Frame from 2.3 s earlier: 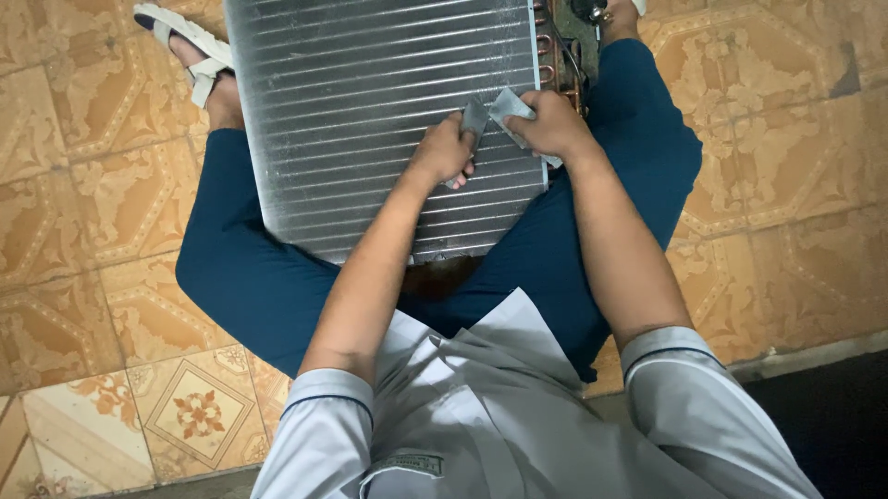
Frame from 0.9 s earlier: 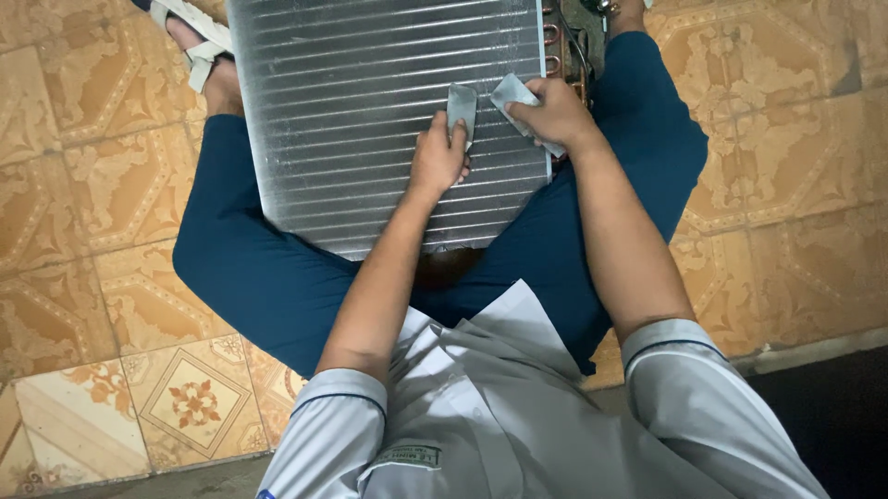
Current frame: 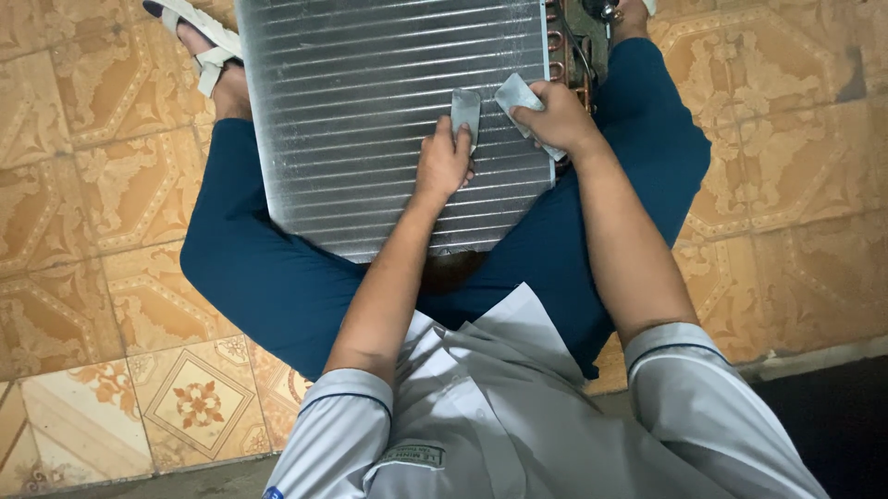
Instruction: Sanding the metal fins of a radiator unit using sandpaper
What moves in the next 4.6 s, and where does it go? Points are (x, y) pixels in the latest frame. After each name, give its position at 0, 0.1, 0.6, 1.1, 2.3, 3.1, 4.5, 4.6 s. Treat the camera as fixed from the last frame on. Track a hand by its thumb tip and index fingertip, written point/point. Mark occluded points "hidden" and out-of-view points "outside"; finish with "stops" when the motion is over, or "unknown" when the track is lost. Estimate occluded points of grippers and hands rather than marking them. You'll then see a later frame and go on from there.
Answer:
plain flat grey metal strip: (530, 116) (532, 118) (532, 108) (535, 103) (534, 107) (532, 109) (545, 100) (546, 100)
left hand: (464, 129)/(462, 138) (465, 133)/(462, 143) (463, 132)/(460, 142) (465, 133)/(463, 143) (463, 145)/(461, 145) (479, 159)/(453, 120) stops
right hand: (517, 115)/(519, 103) (520, 118)/(523, 104) (520, 111)/(525, 97) (528, 110)/(530, 89) (519, 122)/(528, 91) (519, 131)/(526, 92) (537, 107)/(552, 86) (536, 107)/(550, 87)

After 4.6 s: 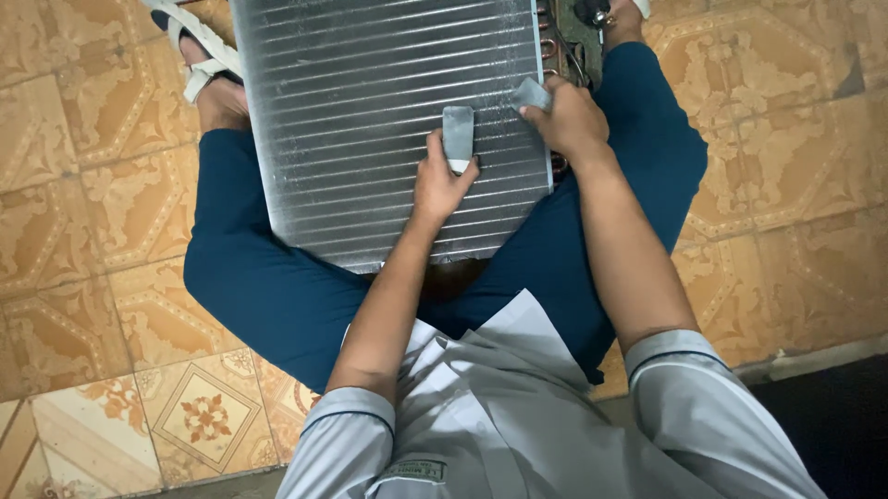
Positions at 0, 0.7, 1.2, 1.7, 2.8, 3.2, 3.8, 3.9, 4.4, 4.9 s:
flat grey metal strip with white band: (458, 144) (465, 145) (483, 131) (483, 127) (472, 143) (441, 173) stops
left hand: (472, 164)/(443, 131) (473, 172)/(457, 134) (484, 148)/(482, 121) (481, 146)/(474, 109) (461, 158)/(461, 128) (411, 178)/(393, 146) (410, 179)/(393, 150) (411, 179)/(393, 150) (432, 194)/(417, 159) (436, 199)/(418, 161)
right hand: (529, 114)/(542, 94) (525, 128)/(536, 111) (524, 127)/(538, 111) (523, 123)/(535, 100) (521, 118)/(530, 91) (537, 109)/(547, 95) (533, 116)/(532, 104) (533, 116)/(531, 105) (539, 90)/(538, 78) (536, 90)/(535, 75)

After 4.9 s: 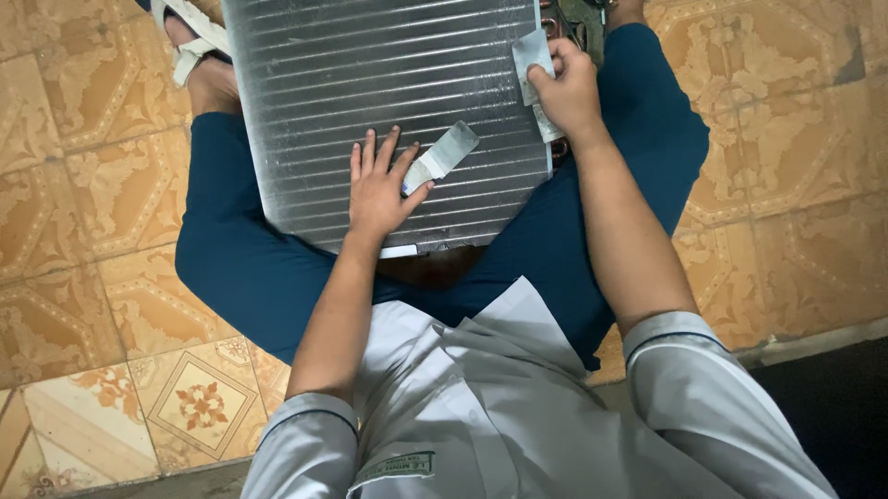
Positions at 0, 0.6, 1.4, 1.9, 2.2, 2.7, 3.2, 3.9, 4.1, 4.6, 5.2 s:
flat grey metal strip with white band: (438, 158) (438, 158) (438, 158) (438, 158) (438, 158) (424, 154) (398, 112) (412, 106) (417, 113) (404, 75) (451, 95)
plain flat grey metal strip: (537, 85) (535, 71) (534, 72) (538, 57) (539, 57) (533, 62) (535, 60) (529, 63) (527, 67) (543, 63) (548, 71)
left hand: (433, 184)/(414, 145) (426, 174)/(418, 147) (426, 175)/(416, 149) (426, 176)/(417, 148) (426, 174)/(418, 148) (409, 171)/(408, 160) (376, 128)/(362, 107) (385, 83)/(402, 74) (416, 111)/(419, 97) (396, 72)/(394, 52) (464, 93)/(457, 68)
right hand: (536, 70)/(535, 55) (533, 58)/(536, 31) (522, 73)/(525, 69) (535, 59)/(532, 52) (533, 62)/(530, 53) (524, 90)/(524, 60) (546, 77)/(553, 44) (532, 74)/(540, 72) (525, 89)/(532, 80) (520, 71)/(519, 87) (520, 89)/(518, 63)

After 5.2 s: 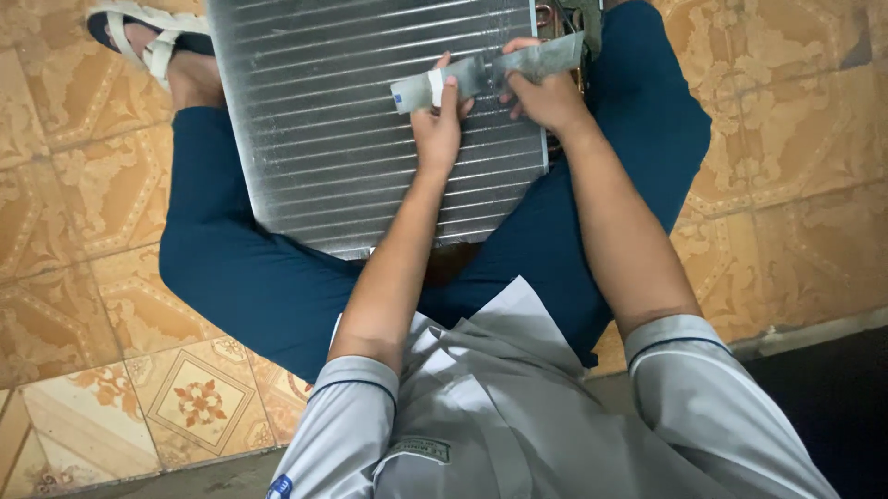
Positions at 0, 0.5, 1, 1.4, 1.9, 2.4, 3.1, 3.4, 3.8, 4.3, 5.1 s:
flat grey metal strip with white band: (438, 86) (462, 100) (468, 104) (469, 106) (467, 105) (466, 105) (465, 103) (466, 104) (461, 99) stops
plain flat grey metal strip: (538, 60) (535, 60) (534, 58) (533, 61) (531, 61) (529, 63) (532, 60) (531, 61) (527, 62) (520, 63) (530, 61)
left hand: (452, 83)/(445, 57) (473, 99)/(474, 75) (482, 105)/(484, 75) (483, 109)/(479, 72) (479, 109)/(476, 75) (479, 110)/(473, 76) (477, 108)/(472, 74) stops

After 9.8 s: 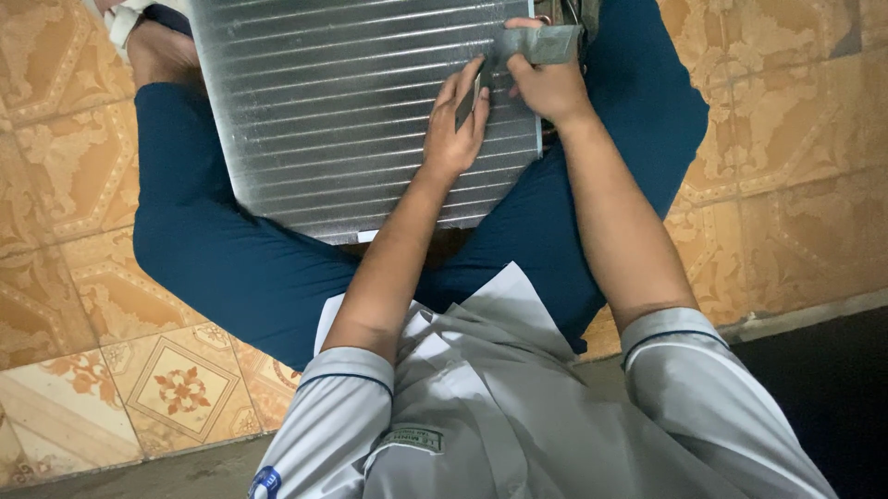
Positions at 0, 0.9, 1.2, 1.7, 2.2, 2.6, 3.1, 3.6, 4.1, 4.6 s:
flat grey metal strip with white band: (472, 94) (468, 79) (463, 80) (464, 79) (461, 77) (426, 73) (449, 93) (448, 94) (448, 97) (460, 101)
plain flat grey metal strip: (536, 46) (533, 47) (531, 50) (531, 50) (531, 53) (555, 36) (526, 50) (515, 54) (511, 59) (508, 59)
left hand: (482, 94)/(479, 61) (480, 86)/(474, 47) (478, 85)/(474, 52) (477, 87)/(473, 52) (473, 83)/(474, 49) (440, 75)/(436, 38) (461, 95)/(459, 62) (458, 96)/(459, 63) (460, 101)/(456, 62) (472, 108)/(459, 71)
right hand: (514, 56)/(509, 22) (516, 64)/(506, 27) (516, 66)/(504, 28) (516, 67)/(502, 31) (513, 71)/(500, 32) (530, 45)/(527, 12) (507, 69)/(494, 41) (502, 71)/(489, 41) (498, 75)/(486, 46) (497, 79)/(486, 46)

